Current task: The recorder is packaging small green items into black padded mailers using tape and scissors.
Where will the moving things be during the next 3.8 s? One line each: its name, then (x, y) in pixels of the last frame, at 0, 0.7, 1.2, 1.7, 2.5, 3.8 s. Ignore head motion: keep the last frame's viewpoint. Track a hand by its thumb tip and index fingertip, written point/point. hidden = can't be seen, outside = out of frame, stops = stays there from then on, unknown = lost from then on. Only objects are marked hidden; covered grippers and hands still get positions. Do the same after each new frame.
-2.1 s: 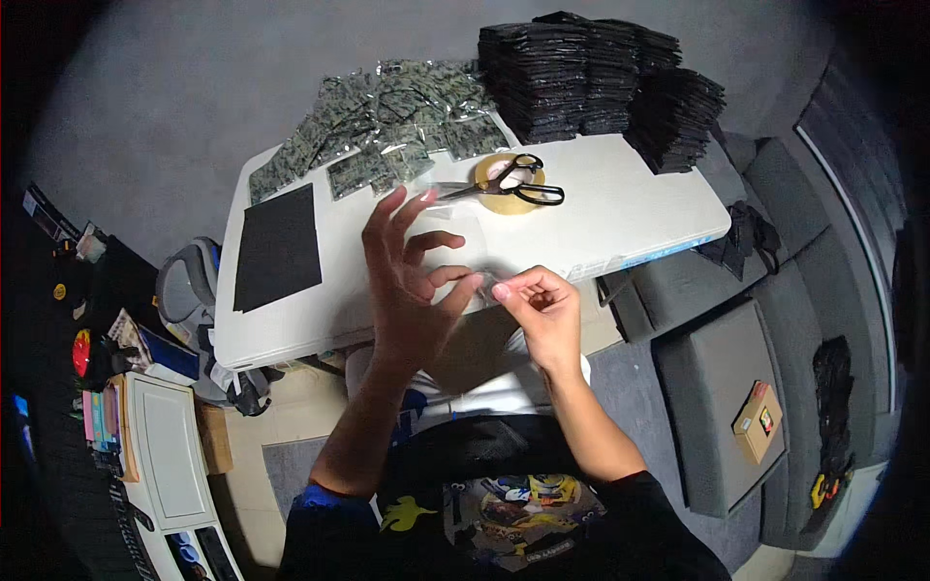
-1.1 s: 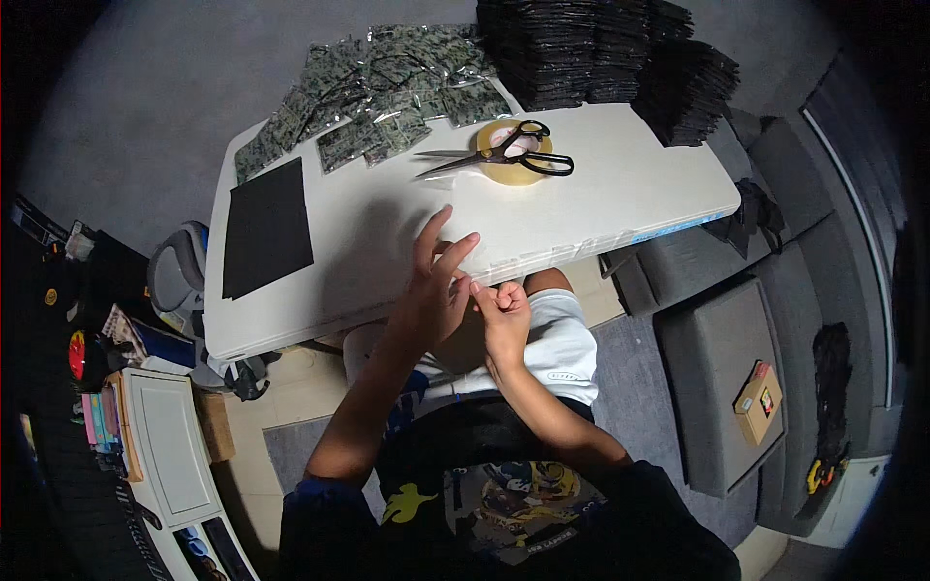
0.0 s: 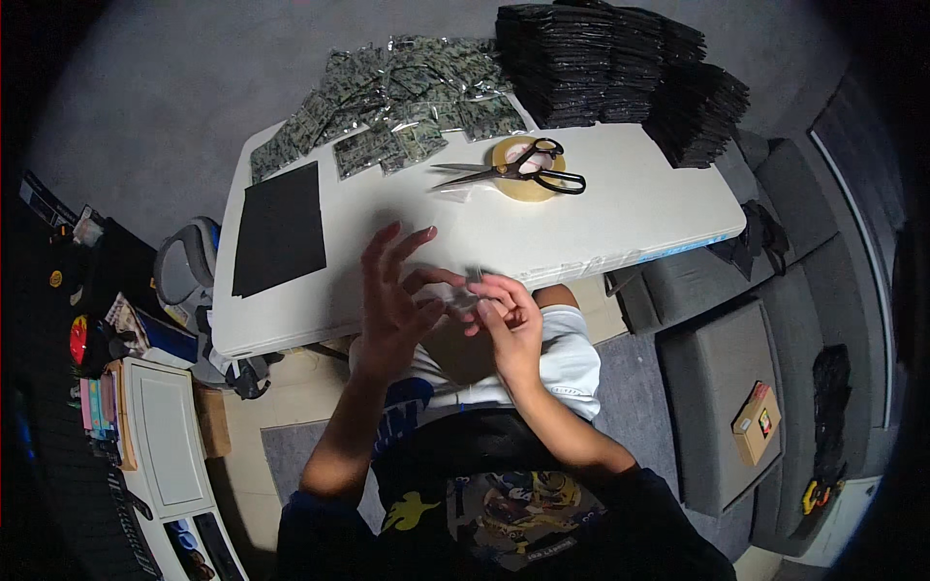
left hand: (444, 303)/(395, 223) (450, 305)/(416, 231) (462, 296)/(453, 245) (459, 297)/(451, 241) (416, 265)/(389, 208) (426, 299)/(423, 259)
right hand: (476, 303)/(485, 276) (455, 317)/(452, 312) (468, 305)/(478, 313) (460, 306)/(482, 321) (456, 322)/(473, 327) (443, 313)/(436, 311)

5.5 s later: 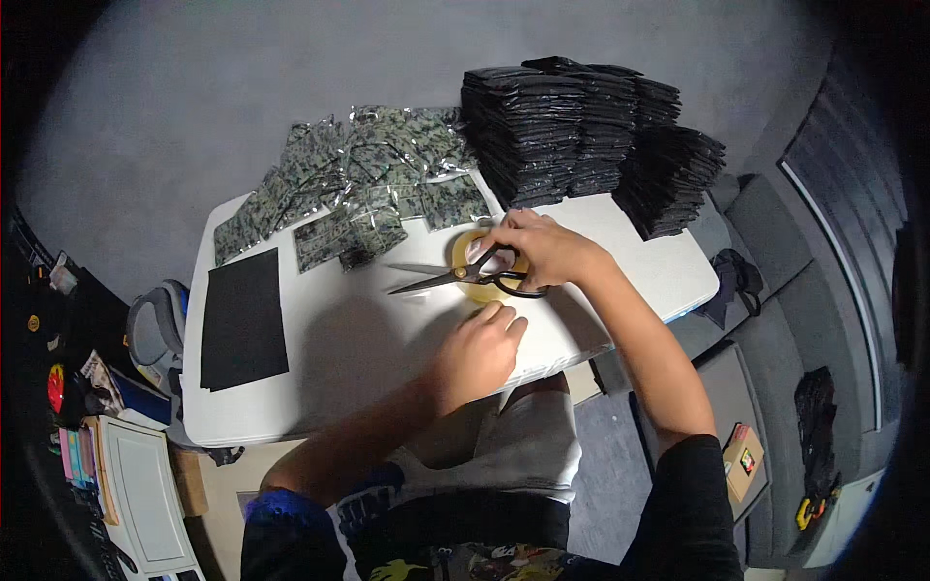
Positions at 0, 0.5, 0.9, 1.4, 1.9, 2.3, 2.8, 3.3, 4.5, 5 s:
black-handled scissors: (471, 273) (477, 269) (494, 248) (483, 255) (501, 250) (481, 255) (476, 265) (449, 280) (549, 255) (542, 257)
left hand: (510, 347)/(516, 326) (418, 327)/(410, 323) (441, 304)/(415, 248) (442, 273)/(386, 245) (425, 278)/(394, 248) (421, 253)/(379, 224) (417, 252)/(375, 218) (420, 243)/(356, 225) (334, 268)/(318, 256) (316, 291)/(305, 263)
right hand: (525, 284)/(489, 251) (522, 285)/(490, 253) (546, 263)/(510, 225) (543, 275)/(502, 228) (563, 279)/(526, 230) (540, 294)/(514, 235) (541, 319)/(512, 245) (504, 335)/(495, 259) (577, 280)/(571, 246) (429, 309)/(432, 260)

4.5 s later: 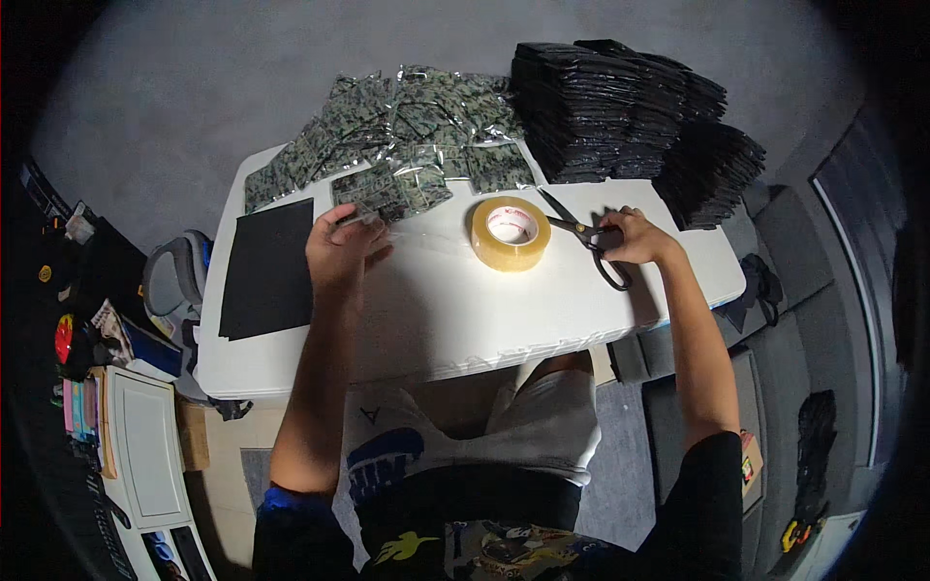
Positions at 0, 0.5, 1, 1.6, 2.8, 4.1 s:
left hand: (375, 221)/(357, 208) (355, 242)/(343, 214) (361, 241)/(349, 208) (361, 219)/(339, 215) (415, 240)/(399, 233) (405, 232)/(382, 207)
right hand: (611, 260)/(607, 227) (466, 272)/(473, 223) (415, 236)/(409, 228) (422, 233)/(422, 229) (431, 217)/(425, 215) (420, 225)/(425, 217)

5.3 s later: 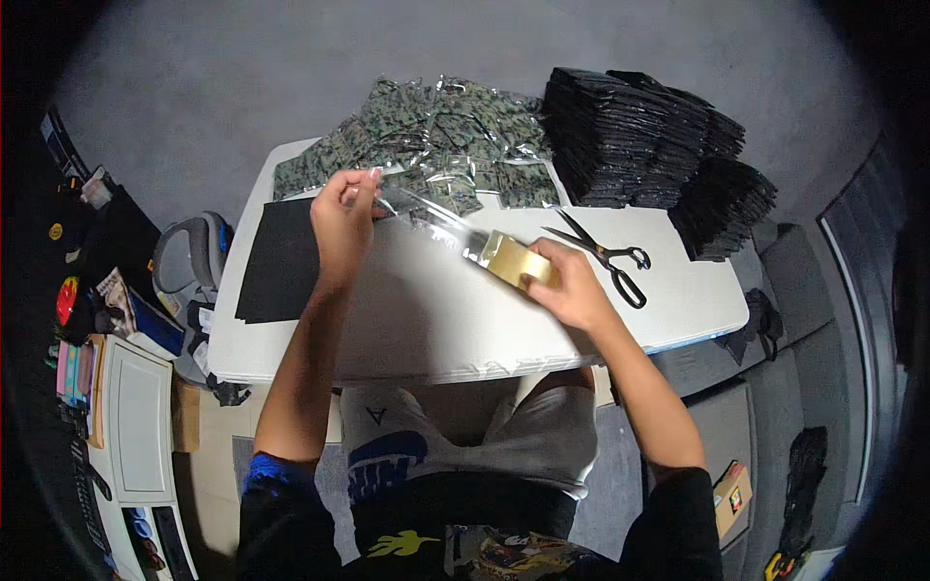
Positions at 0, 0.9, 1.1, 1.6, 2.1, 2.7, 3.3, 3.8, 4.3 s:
black-handled scissors: (602, 254) (602, 254) (602, 254) (602, 254) (602, 254) (602, 254) (602, 254) (605, 257) (665, 259)
roll of clear packing tape: (517, 264) (536, 324) (542, 341) (558, 331) (589, 305) (691, 286) (706, 281) (716, 276) (716, 276)
left hand: (375, 172)/(376, 178) (392, 201)/(397, 197) (421, 220)/(425, 215) (511, 283)/(511, 280) (524, 278)/(507, 276) (661, 289)/(640, 286) (669, 282)/(657, 280) (589, 263)/(605, 248) (642, 265)/(653, 250)
right hand: (517, 282)/(530, 263) (538, 357)/(557, 335) (549, 382)/(567, 353) (595, 378)/(583, 350) (567, 372)/(581, 342) (687, 328)/(694, 309) (697, 318)/(702, 290) (604, 284)/(617, 245) (670, 273)/(674, 255)

